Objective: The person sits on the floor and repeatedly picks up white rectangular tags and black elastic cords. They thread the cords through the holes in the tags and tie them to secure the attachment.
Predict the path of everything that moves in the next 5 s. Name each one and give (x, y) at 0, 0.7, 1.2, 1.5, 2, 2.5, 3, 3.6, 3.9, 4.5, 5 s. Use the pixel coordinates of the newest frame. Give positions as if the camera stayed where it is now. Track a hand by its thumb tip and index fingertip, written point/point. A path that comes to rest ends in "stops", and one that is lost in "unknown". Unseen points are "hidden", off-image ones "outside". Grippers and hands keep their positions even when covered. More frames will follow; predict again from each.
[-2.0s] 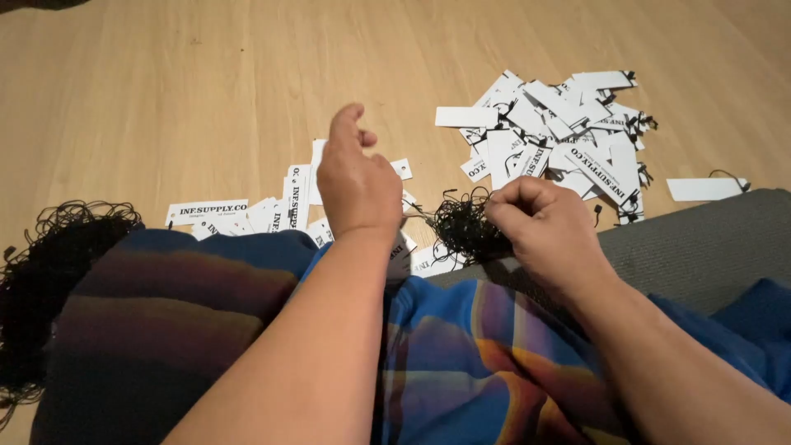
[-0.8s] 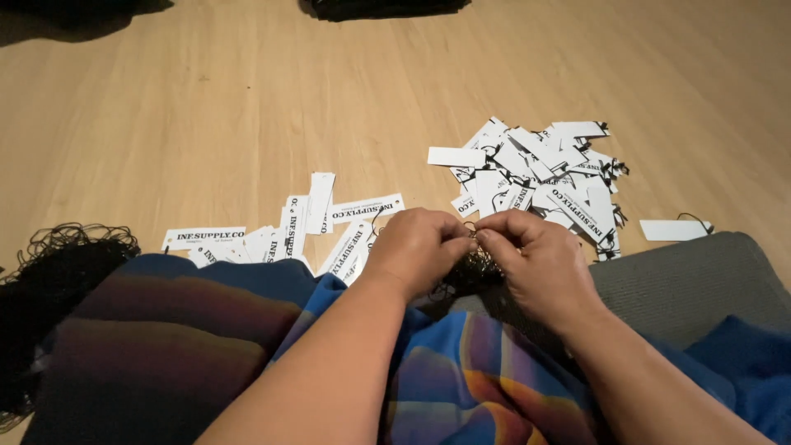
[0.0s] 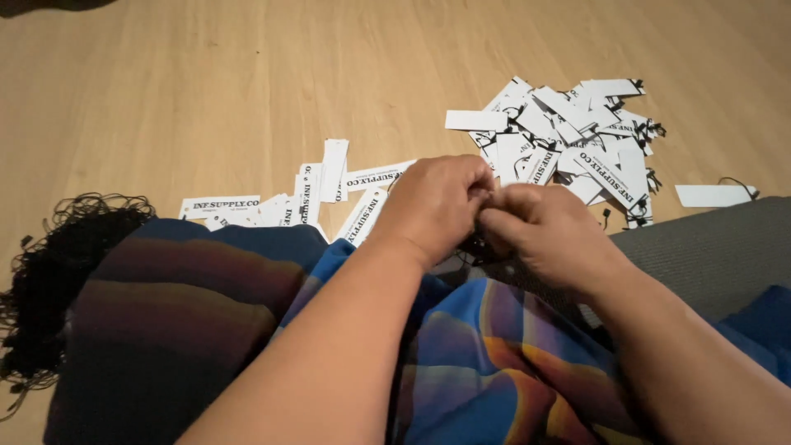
white rectangular hang tag: hidden hidden hidden hidden hidden hidden hidden (442, 184) (414, 146) (447, 164) (448, 167)
black elastic cord: (489, 193) (505, 169) (524, 222) (527, 223) (511, 205) (496, 235) (494, 245) (521, 170) (489, 199) (485, 201) (480, 201)
left hand: (482, 191)/(486, 195) (479, 225)/(471, 217) (397, 194)/(405, 213) (363, 212)/(370, 204) (392, 251)/(380, 214) (385, 233)/(369, 211) (360, 230)/(354, 222) (438, 198)/(452, 176) (416, 146)/(408, 144) (440, 166)/(434, 158) (443, 173)/(433, 162)
right hand: (483, 220)/(483, 218) (501, 176)/(496, 177) (522, 215)/(517, 226) (560, 239)/(526, 224) (512, 200)/(524, 198) (493, 236)/(494, 234) (496, 243)/(495, 251) (522, 180)/(522, 182) (492, 202)/(491, 200) (483, 193)/(484, 198) (487, 192)/(482, 199)

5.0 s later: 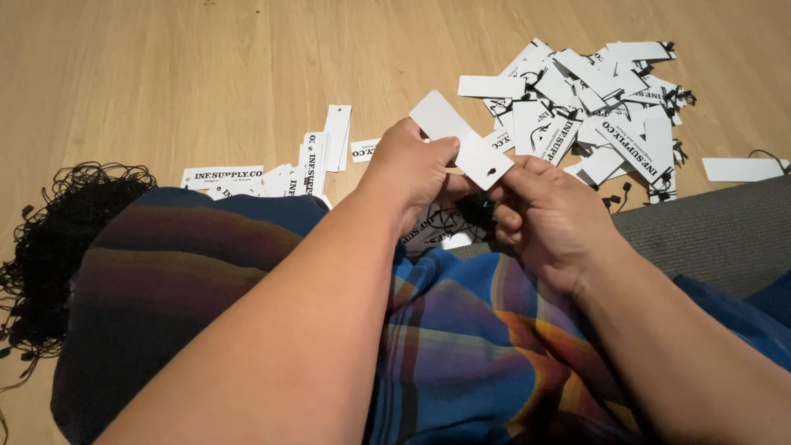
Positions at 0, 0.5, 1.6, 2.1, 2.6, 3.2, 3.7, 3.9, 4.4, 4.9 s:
white rectangular hang tag: (461, 138) (471, 187) (481, 196) (480, 196) (468, 196) (470, 197) (485, 194) (481, 203) (483, 203) (490, 195)
black elastic cord: (494, 174) (494, 199) (509, 158) (516, 159) (505, 152) (507, 156) (506, 166) (503, 168) (513, 173) (512, 192)
left hand: (455, 145)/(444, 133) (469, 183)/(460, 107) (484, 183)/(510, 170) (494, 156)/(508, 177) (470, 182)/(494, 187) (481, 190)/(501, 180) (490, 197)/(508, 182) (498, 192)/(508, 192) (515, 184)/(503, 202) (502, 195)/(482, 207)
right hand: (502, 165)/(496, 173) (500, 192)/(502, 197) (529, 160)/(520, 156) (523, 175)/(533, 178) (519, 157)/(514, 171) (526, 169)/(518, 163) (500, 179)/(506, 136) (505, 185)/(497, 173) (505, 188)/(512, 189) (512, 183)/(513, 195)

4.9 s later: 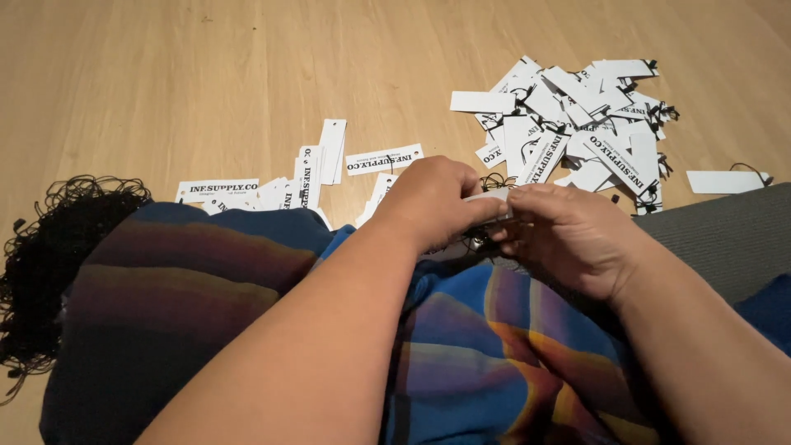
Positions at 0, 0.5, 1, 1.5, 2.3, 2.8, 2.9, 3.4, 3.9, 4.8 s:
white rectangular hang tag: (482, 208) (455, 188) (461, 213) (461, 210) (463, 204) (463, 201) (463, 198) (469, 193) (468, 172) (465, 191)
black elastic cord: (504, 204) (495, 149) (511, 182) (504, 178) (483, 162) (484, 154) (485, 157) (499, 157) (492, 159) (489, 162)
left hand: (494, 207)/(474, 219) (487, 135)/(477, 152) (504, 165)/(493, 186) (495, 164)/(491, 184) (501, 186)/(486, 170) (490, 172)/(478, 161) (493, 170)/(483, 152) (495, 160)/(493, 153) (488, 179)/(468, 117) (467, 168)/(472, 160)
right hand: (504, 196)/(505, 207) (607, 197)/(586, 190) (536, 177)/(536, 141) (505, 175)/(510, 185) (494, 176)/(501, 184) (486, 175)/(505, 186) (491, 175)/(512, 184) (497, 168)/(503, 177) (500, 169)/(510, 175) (498, 176)/(501, 183)

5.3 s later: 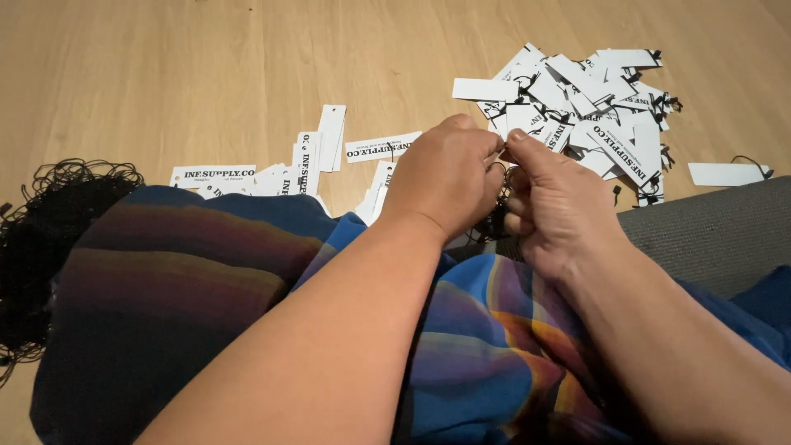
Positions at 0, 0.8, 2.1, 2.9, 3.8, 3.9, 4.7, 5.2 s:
white rectangular hang tag: (486, 167) (477, 158) (455, 201) (476, 205) (485, 188) (483, 187) (603, 90) (631, 97)
black elastic cord: (502, 151) (497, 148) (481, 175) (486, 194) (500, 165) (500, 163) (569, 104) (615, 65)
small tangle of black cords: (496, 213) (496, 213) (496, 213) (496, 213) (496, 213) (496, 213) (496, 213) (497, 191)
left hand: (492, 164)/(481, 178) (500, 167)/(480, 130) (465, 179)/(467, 176) (507, 217)/(476, 221) (490, 175)/(489, 191) (486, 167)/(481, 183) (451, 187)/(440, 199) (490, 204)/(497, 167)
right hand: (507, 131)/(508, 156) (502, 145)/(511, 161) (489, 186)/(490, 190) (484, 195)/(493, 203) (508, 162)/(510, 173) (503, 162)/(508, 176) (632, 150)/(627, 153) (495, 208)/(491, 203)

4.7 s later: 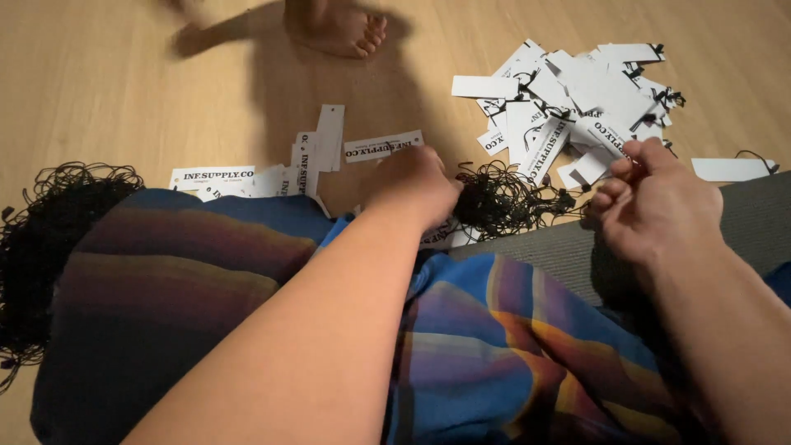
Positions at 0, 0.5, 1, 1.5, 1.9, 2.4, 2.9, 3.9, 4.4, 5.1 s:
white rectangular hang tag: (606, 89) (634, 96) stops
white rectangular hang tag: hidden hidden hidden hidden hidden hidden (420, 142) (487, 203) (478, 201) (441, 197)
black elastic cord: (571, 104) (618, 63) (618, 63) (618, 63) hidden hidden hidden hidden hidden hidden
black elastic cord: hidden (494, 202) (518, 160) (575, 147) (501, 164) (511, 169) (513, 188) (514, 165) (503, 168) (503, 167)
left hand: (452, 188)/(442, 200) (492, 204)/(498, 167) (493, 193)/(495, 194) (427, 174)/(445, 181) (492, 173)/(502, 168) (393, 172)/(380, 163) (412, 143)/(416, 153) (500, 180)/(497, 172) (489, 188)/(484, 187) (429, 189)/(427, 166)
right hand: (635, 149)/(631, 152) (497, 208)/(493, 203) (537, 156)/(527, 149) (590, 147)/(587, 147) (495, 175)/(484, 160) (510, 176)/(514, 168) (519, 188)/(519, 186) (502, 163)/(510, 171) (518, 175)/(510, 174) (533, 171)/(547, 178)

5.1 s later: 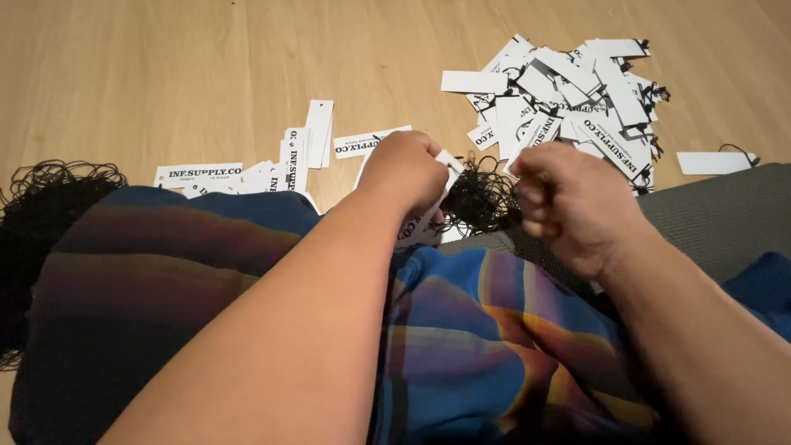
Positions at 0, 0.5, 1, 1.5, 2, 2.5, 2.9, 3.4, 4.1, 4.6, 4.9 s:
white rectangular hang tag: (430, 194) (447, 198) (445, 197) (450, 202) (452, 191) (453, 184) (441, 143) (470, 157) (461, 187) (461, 173) (459, 172)
black elastic cord: (492, 163) (479, 164) (481, 162) (483, 170) (479, 152) (477, 146) (451, 141) (480, 150) (484, 138) stops
left hand: (418, 186)/(416, 163) (469, 182)/(478, 174) (493, 128)/(479, 158) (478, 175)/(482, 187) (475, 151)/(477, 151) (469, 146)/(475, 140) (426, 129)/(437, 122) (461, 139)/(473, 131) (509, 150)/(501, 148) (473, 153)/(486, 128) (475, 144)/(474, 122)
right hand: (522, 168)/(535, 174) (487, 175)/(483, 172) (483, 166)/(480, 163) (485, 173)/(479, 173) (487, 167)/(484, 161) (490, 162)/(493, 140) (503, 156)/(504, 163) (469, 167)/(494, 141) (489, 147)/(485, 149) (495, 149)/(493, 149) (503, 142)/(497, 147)

